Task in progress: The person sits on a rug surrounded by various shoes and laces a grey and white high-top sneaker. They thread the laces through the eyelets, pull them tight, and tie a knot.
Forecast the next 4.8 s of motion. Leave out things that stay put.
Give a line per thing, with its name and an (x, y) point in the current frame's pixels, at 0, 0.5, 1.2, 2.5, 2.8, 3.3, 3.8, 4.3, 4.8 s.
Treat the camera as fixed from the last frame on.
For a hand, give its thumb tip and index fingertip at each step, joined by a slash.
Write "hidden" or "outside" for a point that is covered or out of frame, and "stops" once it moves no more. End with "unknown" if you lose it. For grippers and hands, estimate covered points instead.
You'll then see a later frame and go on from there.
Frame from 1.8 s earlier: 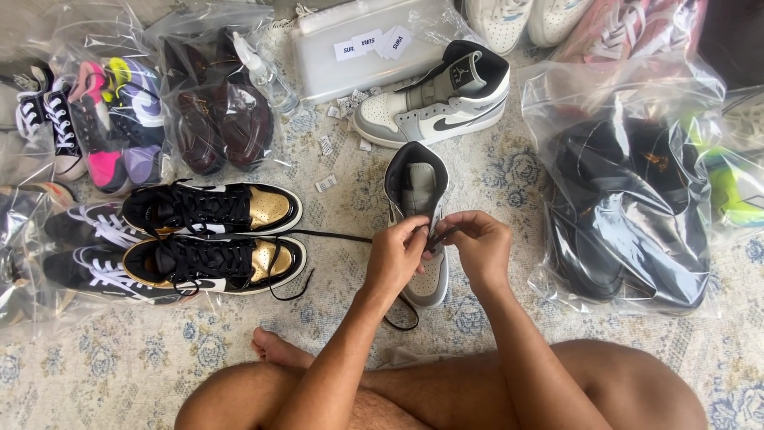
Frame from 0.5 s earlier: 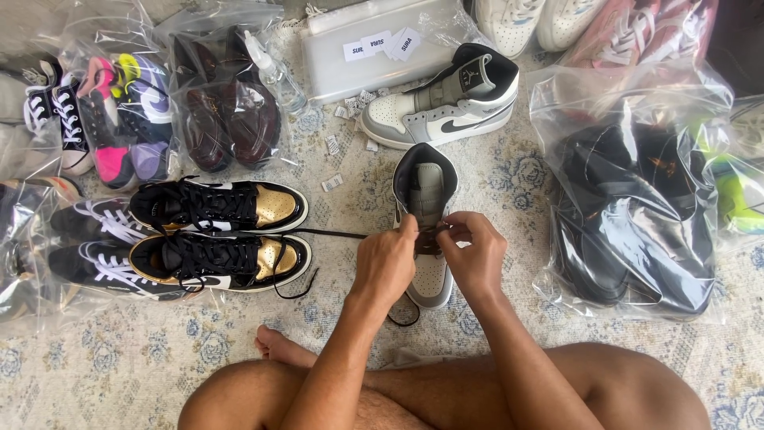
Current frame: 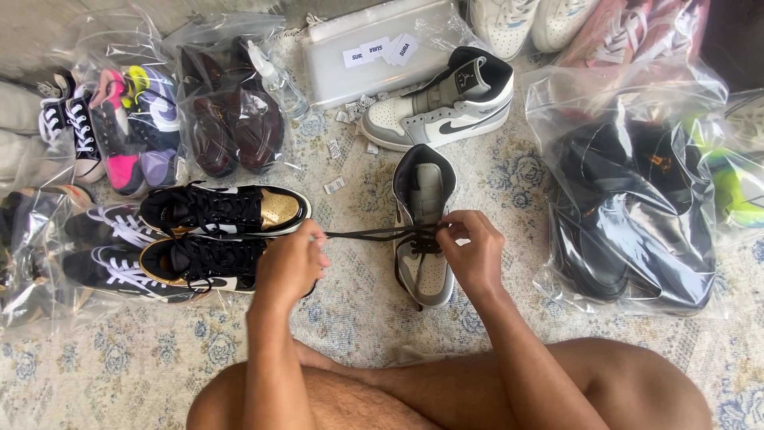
left hand: (318, 251)/(325, 246) (332, 247)/(335, 252) (330, 252)/(332, 250) (412, 228)/(407, 233) (387, 226)/(385, 229) (382, 218)/(380, 221) (387, 223)/(383, 225) (418, 223)/(417, 218) (419, 225)/(416, 228)
right hand: (447, 230)/(447, 222) (428, 295)/(434, 294) (520, 216)/(531, 237) (495, 222)/(512, 252) (495, 222)/(509, 249) (482, 250)/(485, 254) (491, 222)/(495, 222) (476, 236)/(481, 241) (473, 234)/(476, 240)

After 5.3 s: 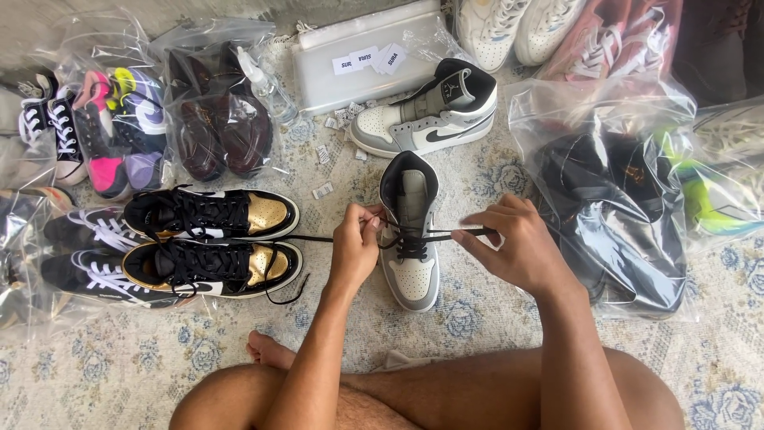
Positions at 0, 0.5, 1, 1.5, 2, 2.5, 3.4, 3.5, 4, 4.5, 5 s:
left hand: (374, 220)/(372, 221) (357, 240)/(356, 236) (414, 231)/(414, 224) (398, 227)/(401, 227) (366, 221)/(369, 219) (403, 227)/(406, 222) (384, 227)/(386, 227) (379, 224)/(380, 224) (387, 242)/(391, 229) (401, 236)/(402, 239) (397, 232)/(392, 231)
right hand: (457, 234)/(464, 229) (459, 245)/(460, 246) (451, 249)/(453, 253) (451, 253)/(448, 246) (438, 251)/(442, 242) (442, 246)/(444, 241) (440, 239)/(441, 233) (437, 238)/(439, 230) (435, 239)/(439, 230) (433, 240)/(436, 234) (426, 246)/(441, 226)

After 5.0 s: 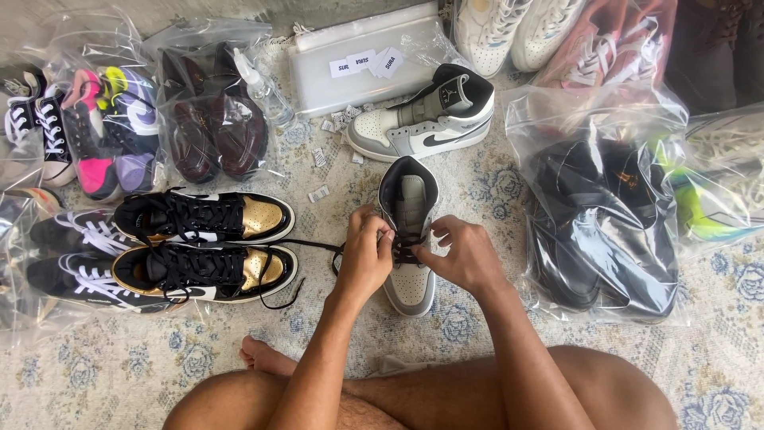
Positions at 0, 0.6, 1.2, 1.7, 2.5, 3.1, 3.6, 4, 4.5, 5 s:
left hand: (393, 236)/(388, 236) (392, 223)/(384, 211) (390, 232)/(376, 230) (385, 244)/(389, 248) (377, 253)/(376, 265) (377, 252)/(372, 264) (374, 259)/(376, 264) (395, 253)/(395, 253) (396, 242)/(394, 252) (381, 230)/(390, 239)
right hand: (421, 251)/(436, 231) (427, 225)/(438, 210) (424, 228)/(439, 221) (412, 236)/(430, 227) (412, 229)/(422, 225) (414, 230)/(420, 232) (416, 245)/(426, 269) (431, 238)/(427, 253) (427, 218)/(416, 232) (448, 221)/(432, 241)

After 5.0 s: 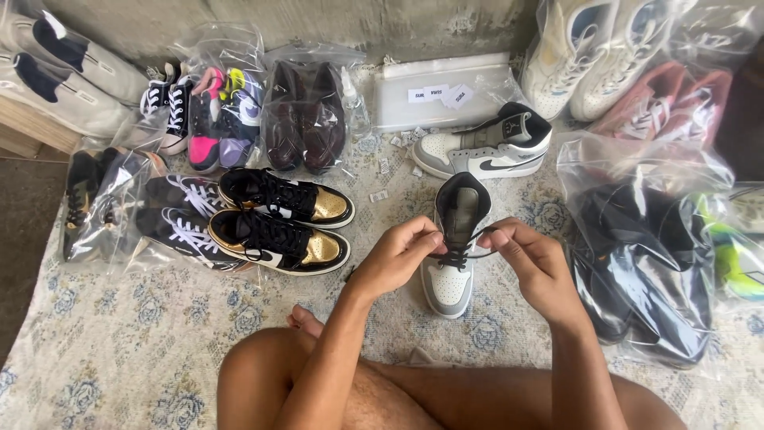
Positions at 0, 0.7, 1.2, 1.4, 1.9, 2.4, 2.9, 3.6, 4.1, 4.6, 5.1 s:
black shoelace: (455, 254) (428, 286) (425, 329) (422, 305) (417, 290) (416, 281) (447, 262) (440, 265) (437, 268) (418, 280) (389, 308)
left hand: (438, 236)/(444, 246) (422, 239)/(420, 235) (400, 260)/(395, 248) (387, 248)/(390, 237) (448, 271)/(458, 270) (398, 247)/(399, 257) (428, 262)/(420, 259) (423, 288)/(426, 299) (421, 257)/(426, 272) (418, 243)/(422, 254) (352, 228)/(361, 246)
right hand: (501, 233)/(483, 250) (487, 235)/(472, 230) (444, 286)/(435, 283) (440, 272)/(427, 275) (510, 246)/(499, 274) (504, 288)/(505, 314) (444, 286)/(462, 282) (455, 298)/(458, 311) (482, 260)/(479, 288) (486, 217)/(480, 252) (522, 225)/(500, 247)

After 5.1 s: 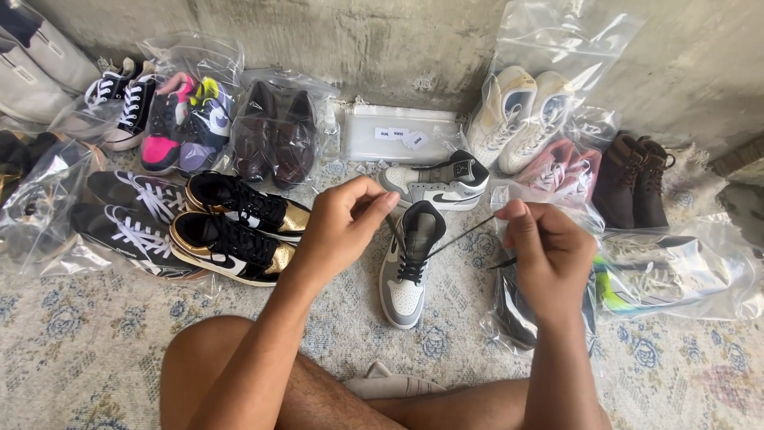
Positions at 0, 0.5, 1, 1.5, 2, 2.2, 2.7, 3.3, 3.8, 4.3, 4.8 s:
black shoelace: (413, 263) (414, 274) (418, 259) (414, 265) (408, 291) (408, 264) (389, 262) (376, 294) (401, 269) stops
left hand: (393, 197)/(392, 215) (462, 148)/(465, 155) (412, 163)/(460, 151) (431, 323)/(421, 328) (430, 330)/(431, 344) (411, 280)/(419, 295) (363, 219)/(374, 235) (362, 274)/(340, 266) (395, 268)/(385, 267) (405, 279)/(400, 280) (400, 288)/(398, 292)
right hand: (516, 201)/(496, 219) (573, 161)/(551, 168) (518, 174)/(501, 182) (434, 200)/(421, 195) (363, 249)/(369, 235) (431, 220)/(412, 221) (399, 285)/(397, 281) (387, 311)/(385, 303) (417, 275)/(421, 278) (406, 287)/(405, 298) (402, 300)/(402, 313)

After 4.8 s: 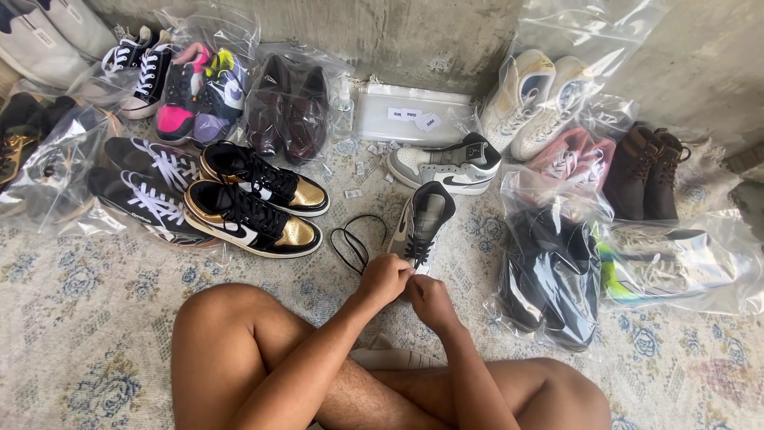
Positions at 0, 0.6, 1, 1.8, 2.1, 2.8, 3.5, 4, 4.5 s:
black shoelace: (417, 251) (415, 249) (413, 252) (413, 251) (407, 260) (394, 263) (410, 250) (409, 257) (419, 261)
left hand: (409, 271)/(407, 275) (412, 275)/(409, 276) (403, 260)/(394, 266) (410, 290)/(405, 297) (363, 312)/(365, 314) (347, 223)/(354, 226) (409, 254)/(413, 266) (391, 246)/(396, 256) (399, 261)/(399, 268)
right hand: (411, 283)/(410, 295) (417, 259)/(411, 274) (409, 268)/(407, 275) (411, 263)/(408, 273) (418, 260)/(407, 268) (418, 264)/(408, 268) (400, 270)/(391, 281) (417, 284)/(405, 301) (497, 246)/(489, 246)

